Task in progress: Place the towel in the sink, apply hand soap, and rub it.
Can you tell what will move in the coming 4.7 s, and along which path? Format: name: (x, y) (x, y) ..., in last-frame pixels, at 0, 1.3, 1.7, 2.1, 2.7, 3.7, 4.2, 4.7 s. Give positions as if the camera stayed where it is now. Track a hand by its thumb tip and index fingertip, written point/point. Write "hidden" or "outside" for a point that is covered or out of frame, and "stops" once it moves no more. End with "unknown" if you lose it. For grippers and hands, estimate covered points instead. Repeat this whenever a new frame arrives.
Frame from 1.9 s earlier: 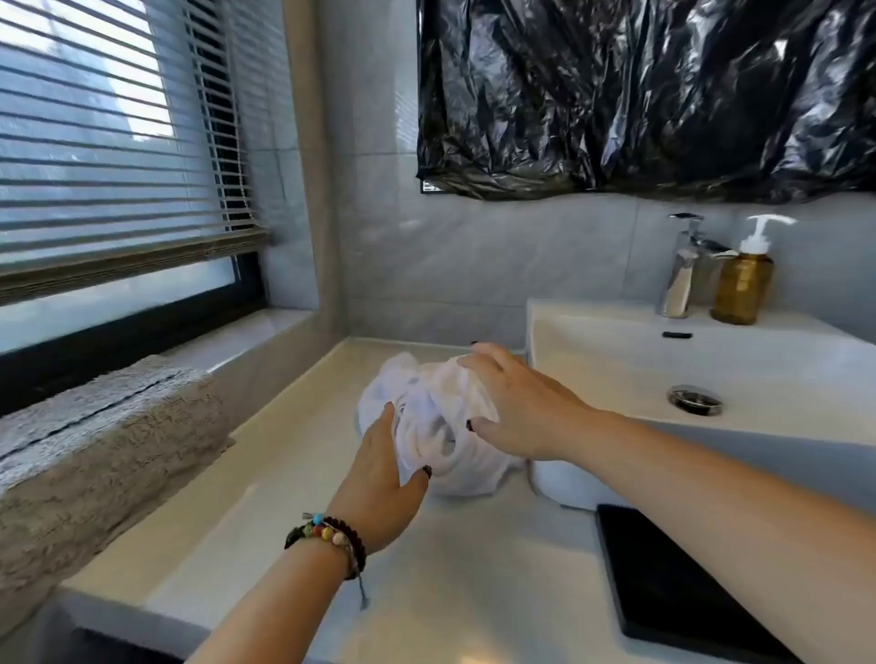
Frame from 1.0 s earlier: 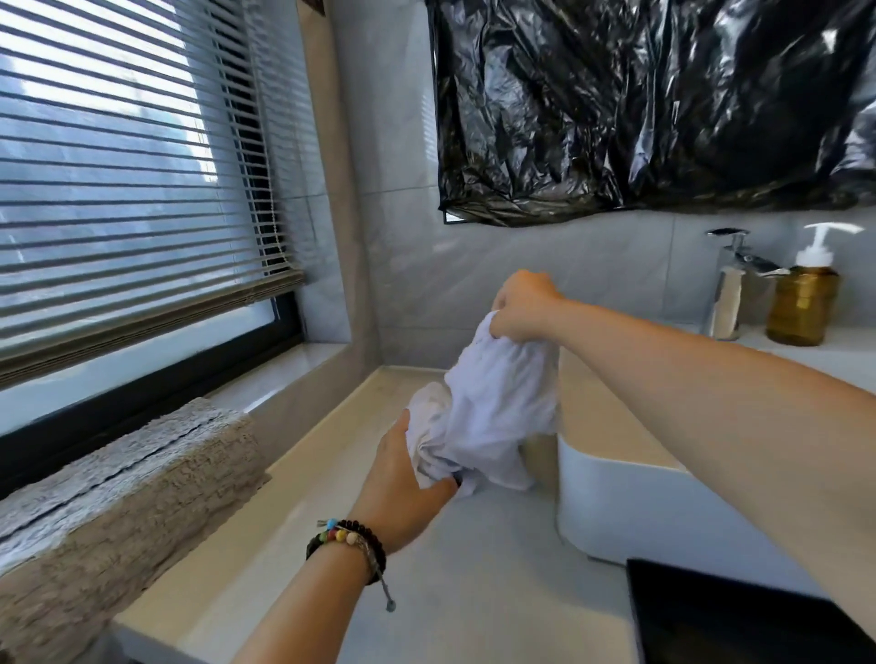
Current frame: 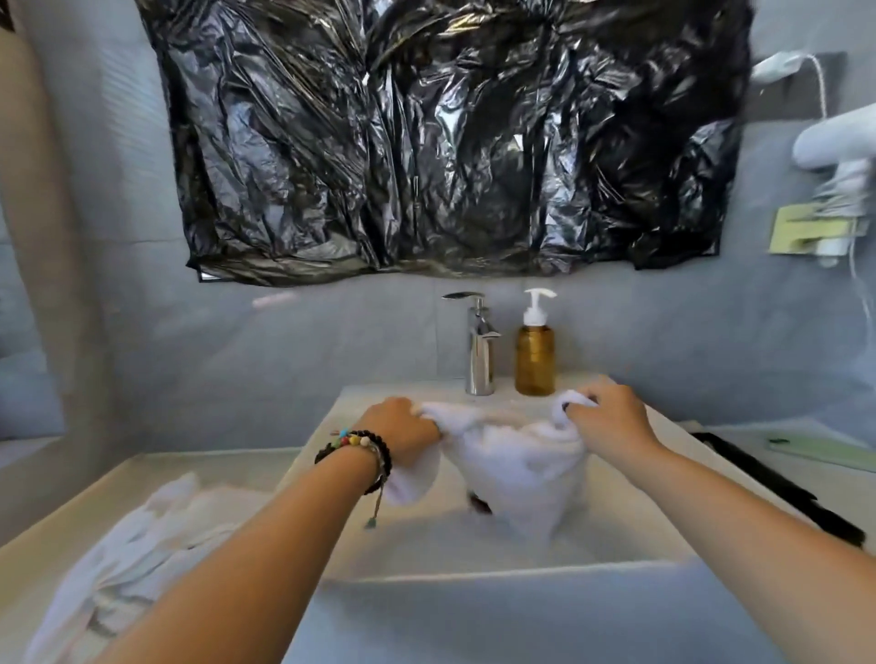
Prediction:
white terry towel: (509, 463) (499, 466) (504, 436) (524, 459) (523, 450) stops
left hand: (439, 428)/(421, 432) (477, 365)/(500, 387) (465, 344)/(479, 348) (527, 374)/(517, 376) (502, 376)/(496, 377) (506, 378)/(499, 379) (502, 379)/(495, 382) (501, 380)/(491, 384)
right hand: (577, 412)/(578, 425) (494, 365)/(485, 370) (542, 330)/(539, 346) (604, 339)/(603, 353) (539, 285)/(543, 296) (533, 289)/(523, 301) (533, 296)/(523, 298) (536, 295)/(528, 298)

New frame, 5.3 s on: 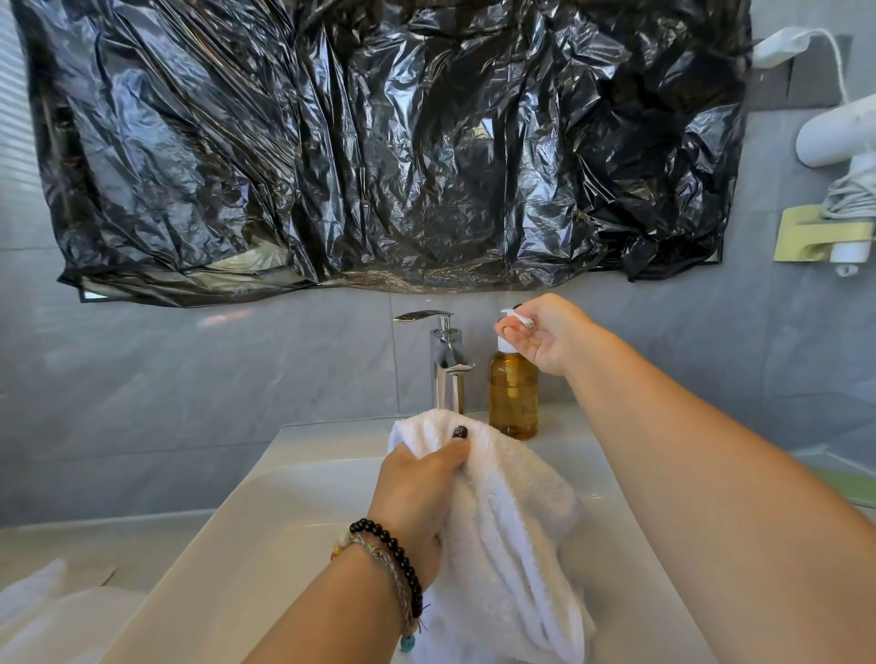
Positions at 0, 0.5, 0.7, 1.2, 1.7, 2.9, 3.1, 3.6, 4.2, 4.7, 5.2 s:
white terry towel: (500, 541) (501, 536) (500, 534) (485, 552) (384, 464) (371, 586) (399, 594) (391, 617) (428, 640) (384, 592) (348, 643)
left hand: (466, 438)/(452, 439) (469, 433)/(454, 437) (467, 435)/(456, 436) (453, 425)/(455, 424) (348, 213)/(360, 253) (379, 400)/(372, 429) (420, 510)/(409, 470) (362, 467)/(390, 470) (465, 626)/(442, 561) (353, 429)/(390, 448) (317, 416)/(373, 417)
right hand: (513, 317)/(507, 320) (508, 306)/(503, 321) (530, 294)/(518, 331) (616, 400)/(582, 422) (609, 359)/(549, 385) (549, 447)/(507, 456) (562, 434)/(516, 439) (480, 421)/(457, 427) (498, 446)/(478, 457) (419, 408)/(409, 368) (287, 515)/(333, 406)

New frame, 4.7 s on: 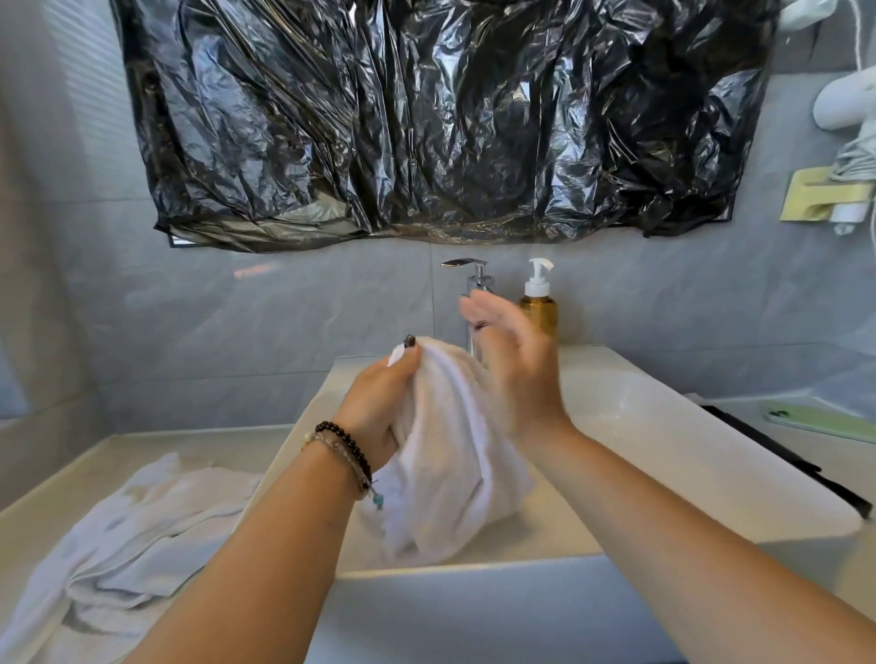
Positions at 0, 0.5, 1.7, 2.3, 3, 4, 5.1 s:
white terry towel: (445, 459) (424, 484) (450, 456) (440, 461) (450, 467) (419, 479) (444, 462)
left hand: (420, 345)/(446, 361) (393, 334)/(431, 338) (462, 376)/(462, 372) (397, 314)/(409, 367) (425, 330)/(477, 359) (394, 321)/(455, 331) (413, 390)/(425, 379)
right hand: (481, 321)/(468, 296) (387, 393)/(407, 325) (492, 318)/(487, 340) (455, 352)/(484, 389) (465, 341)/(444, 306) (398, 378)/(437, 304) (445, 366)/(479, 384)

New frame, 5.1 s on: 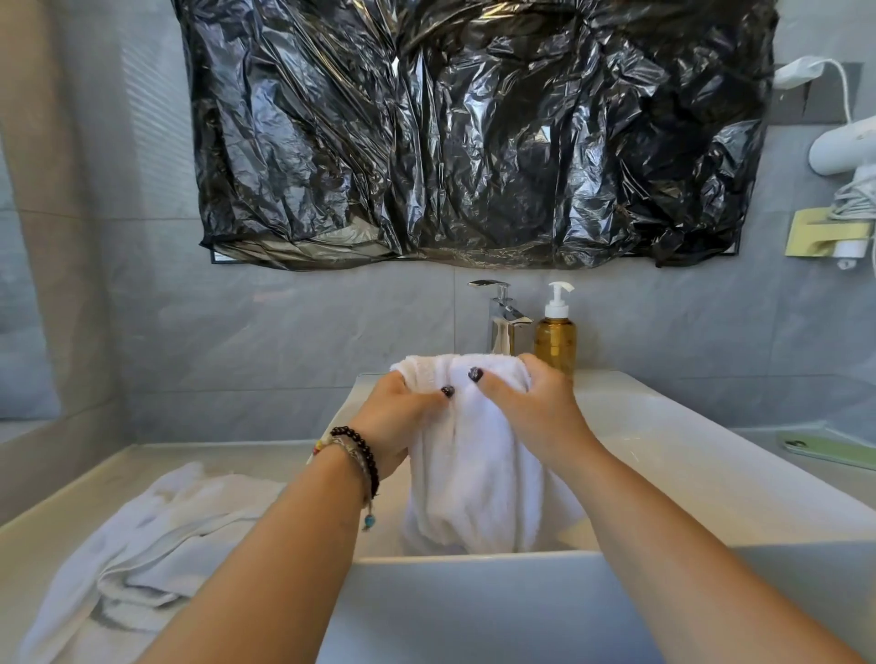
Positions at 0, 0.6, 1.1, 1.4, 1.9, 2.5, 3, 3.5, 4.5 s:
white terry towel: (476, 465) (460, 472) (460, 467) (480, 453) (506, 453) (504, 452) (522, 436) (515, 460) (503, 452)
left hand: (447, 395)/(458, 385) (447, 376)/(448, 393) (412, 333)/(426, 366) (453, 346)/(438, 391) (466, 319)/(475, 331) (452, 318)/(465, 322) (421, 308)/(433, 323) (509, 338)/(505, 375) (518, 371)/(491, 380)
right hand: (479, 372)/(511, 390) (476, 365)/(492, 405) (448, 416)/(488, 431) (491, 369)/(542, 373) (534, 353)/(485, 376) (490, 397)/(485, 366) (558, 396)/(558, 380) (516, 346)/(535, 334) (552, 364)/(534, 323)

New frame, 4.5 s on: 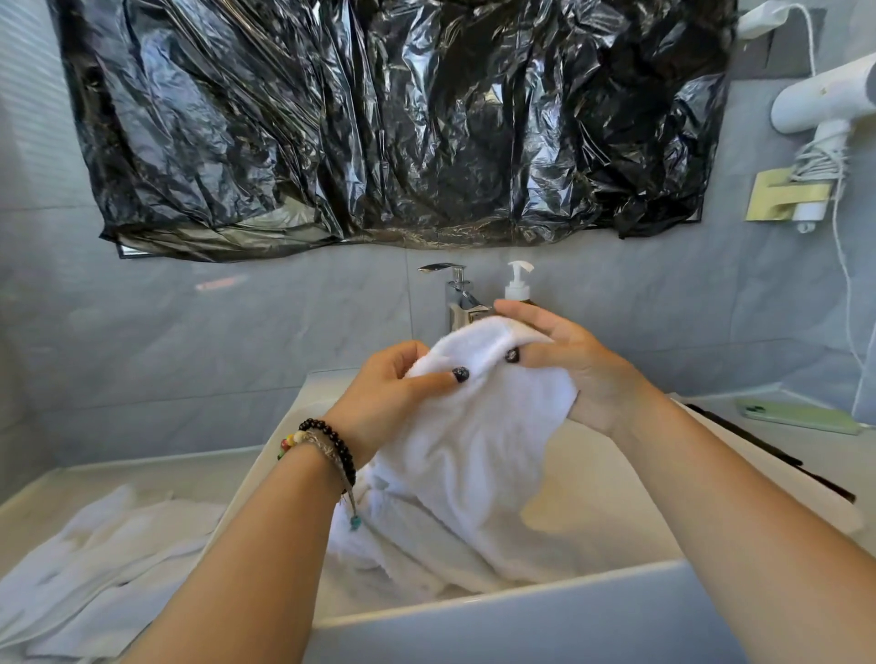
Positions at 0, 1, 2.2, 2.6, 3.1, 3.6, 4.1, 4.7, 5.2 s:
white terry towel: (458, 465) (431, 493) (455, 468) (443, 499) (454, 474) (489, 460) (491, 459) (487, 460) (486, 465)
left hand: (470, 375)/(444, 382) (401, 331)/(436, 360) (433, 334)/(468, 355) (412, 316)/(462, 318) (415, 317)/(476, 331) (456, 338)/(497, 360) (460, 338)/(500, 363) (457, 343)/(500, 367) (457, 347)/(502, 373)
right hand: (509, 363)/(488, 315) (428, 319)/(428, 359) (483, 317)/(486, 285) (419, 348)/(408, 285) (469, 304)/(456, 283) (534, 256)/(527, 289) (513, 265)/(508, 274) (513, 267)/(508, 276) (515, 272)/(506, 282)

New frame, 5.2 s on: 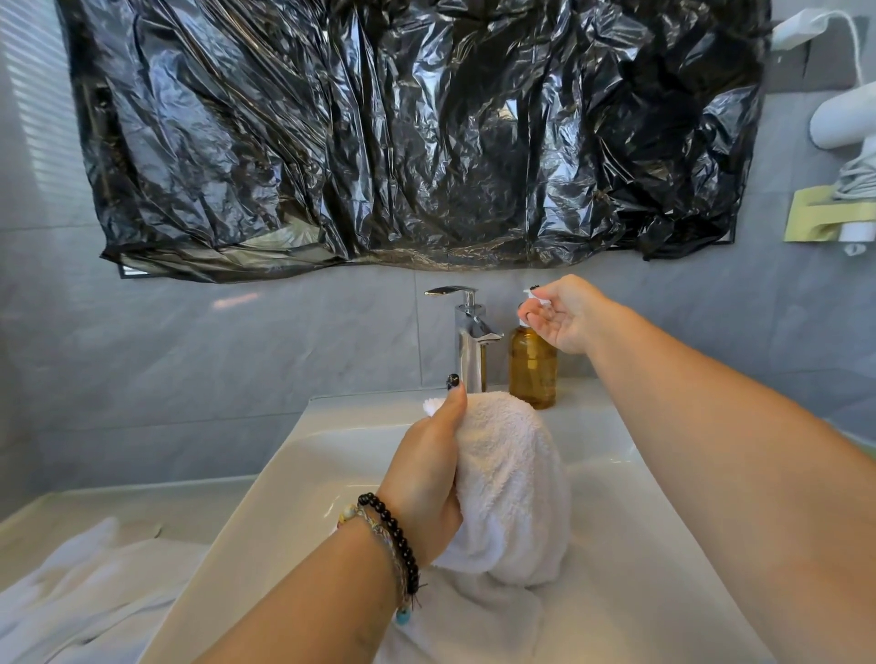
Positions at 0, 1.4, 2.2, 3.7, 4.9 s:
white terry towel: (495, 523) (429, 547) (455, 540) (442, 510) (430, 504)
left hand: (464, 382)/(515, 413) (394, 405)/(476, 428) (457, 432)/(457, 440) (413, 361)/(423, 364) (398, 332)/(410, 350)
right hand: (530, 296)/(521, 307) (415, 493)/(464, 386) (479, 455)/(474, 509) (477, 386)/(476, 334) (431, 385)/(405, 409)

